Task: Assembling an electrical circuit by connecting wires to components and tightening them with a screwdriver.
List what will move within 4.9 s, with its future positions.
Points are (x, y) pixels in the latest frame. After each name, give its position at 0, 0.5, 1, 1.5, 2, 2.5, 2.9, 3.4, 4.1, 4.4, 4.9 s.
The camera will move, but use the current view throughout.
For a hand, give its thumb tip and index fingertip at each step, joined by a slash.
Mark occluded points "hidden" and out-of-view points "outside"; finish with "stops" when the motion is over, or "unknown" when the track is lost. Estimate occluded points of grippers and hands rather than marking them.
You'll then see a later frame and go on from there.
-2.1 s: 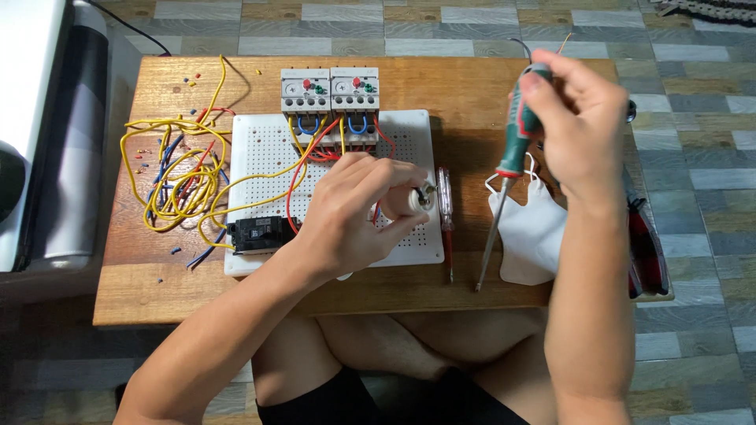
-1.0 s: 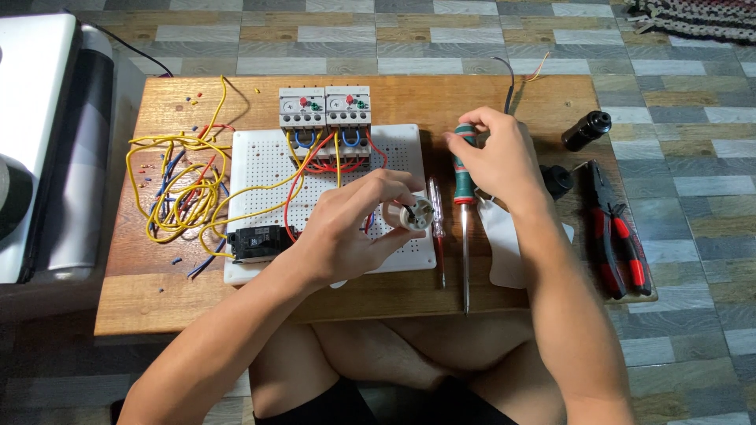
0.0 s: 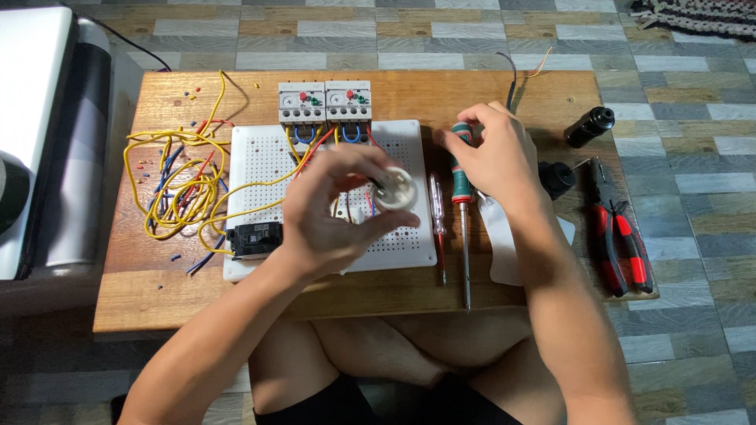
white lamp socket: (393, 189) (376, 168) (370, 164) (366, 160) (361, 159) (370, 137) (346, 66) (285, 30) (167, 13) (225, 76) (300, 188)
red socket wire: hidden (336, 201) (333, 194) (326, 189) (325, 184) (337, 190) (348, 195) (363, 203) (281, 144) (293, 202) (334, 259)
left hand: (413, 212)/(385, 171) (396, 193)/(351, 151) (388, 192)/(342, 144) (382, 186)/(340, 136) (373, 178)/(339, 131) (366, 157)/(338, 89) (345, 82)/(289, 12) (278, 53)/outside (127, 26)/outside (186, 58)/(241, 17) (348, 264)/(332, 192)
right hand: (444, 138)/(459, 126) (401, 189)/(405, 191) (376, 237)/(361, 220) (386, 227)/(362, 195) (388, 227)/(386, 217) (367, 260)/(353, 222) (349, 269)/(361, 224) (336, 261)/(348, 221) (357, 240)/(347, 196) (359, 238)/(349, 197) (365, 238)/(361, 200)

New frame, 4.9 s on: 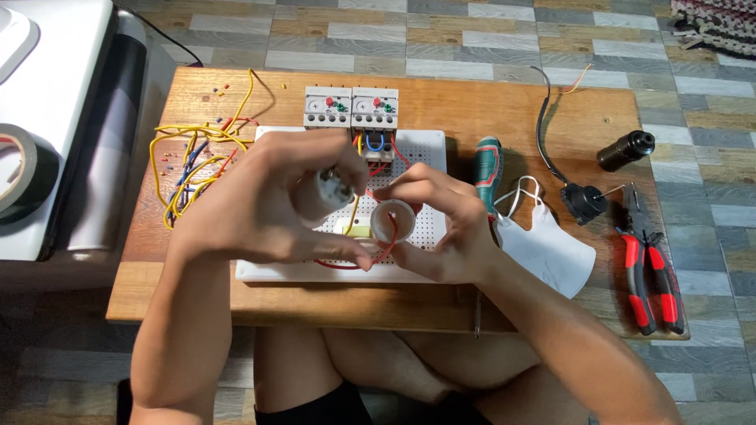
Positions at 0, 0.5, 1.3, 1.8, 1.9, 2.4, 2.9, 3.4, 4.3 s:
white lamp socket: (324, 192) (339, 214) (320, 197) (330, 200) (330, 200) (333, 202) (340, 210) (345, 218) (343, 222)
white socket cap: (392, 221) (384, 220) (360, 212) (367, 217) (367, 218) (369, 219) (374, 227) (379, 234) (381, 238)
red socket wire: (352, 267) (353, 267) (329, 236) (338, 241) (338, 243) (340, 244) (349, 257) (355, 269) (354, 274)
left hand: (367, 274)/(356, 200) (359, 245)/(396, 213) (337, 228)/(362, 201) (346, 232)/(375, 201) (348, 235)/(377, 205) (349, 236)/(376, 207) (352, 245)/(381, 218) (348, 255)/(379, 227) (359, 251)/(388, 234)
right hand: (385, 247)/(384, 208) (380, 252)/(373, 201) (385, 240)/(384, 231) (390, 238)/(388, 226) (397, 236)/(385, 226) (390, 242)/(385, 231) (397, 235)/(388, 221) (398, 246)/(399, 222) (413, 232)/(408, 212)

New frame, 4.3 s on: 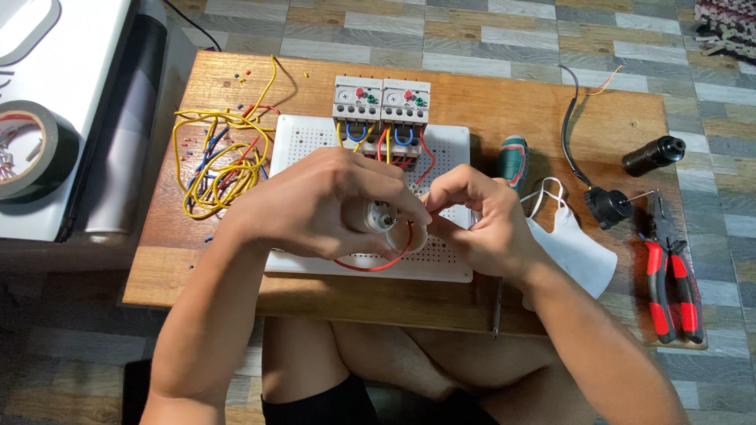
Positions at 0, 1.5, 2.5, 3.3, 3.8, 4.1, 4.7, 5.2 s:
white lamp socket: (370, 215) (382, 207) (373, 198) (376, 205) (377, 208) (382, 206) (386, 205) (392, 204)
white socket cap: (408, 234) (419, 222) (417, 216) (416, 218) (417, 218) (420, 216) (424, 212) (426, 211)
red socket wire: (378, 268) (395, 257) (388, 248) (390, 254) (392, 257) (400, 257) (403, 256) (412, 255)
left hand: (384, 246)/(415, 230) (396, 240)/(419, 210) (396, 231)/(396, 201) (398, 234)/(400, 202) (399, 239)/(410, 202) (401, 241)/(413, 202) (404, 238)/(414, 198) (413, 228)/(439, 151)
right hand: (432, 229)/(431, 209) (436, 233)/(430, 187) (419, 255)/(416, 199) (417, 257)/(414, 194) (415, 231)/(416, 198) (413, 223)/(427, 192) (448, 222)/(431, 200) (422, 213)/(420, 186)

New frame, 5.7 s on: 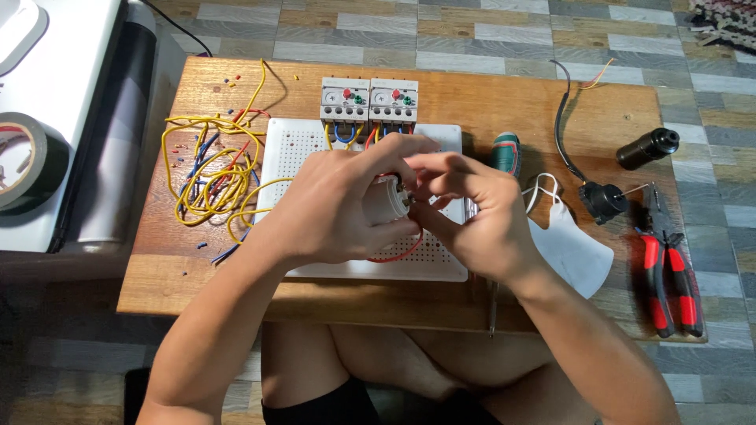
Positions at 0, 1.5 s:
white lamp socket: (384, 201) (374, 187)
left hand: (403, 229)/(431, 149) (396, 223)/(419, 130)

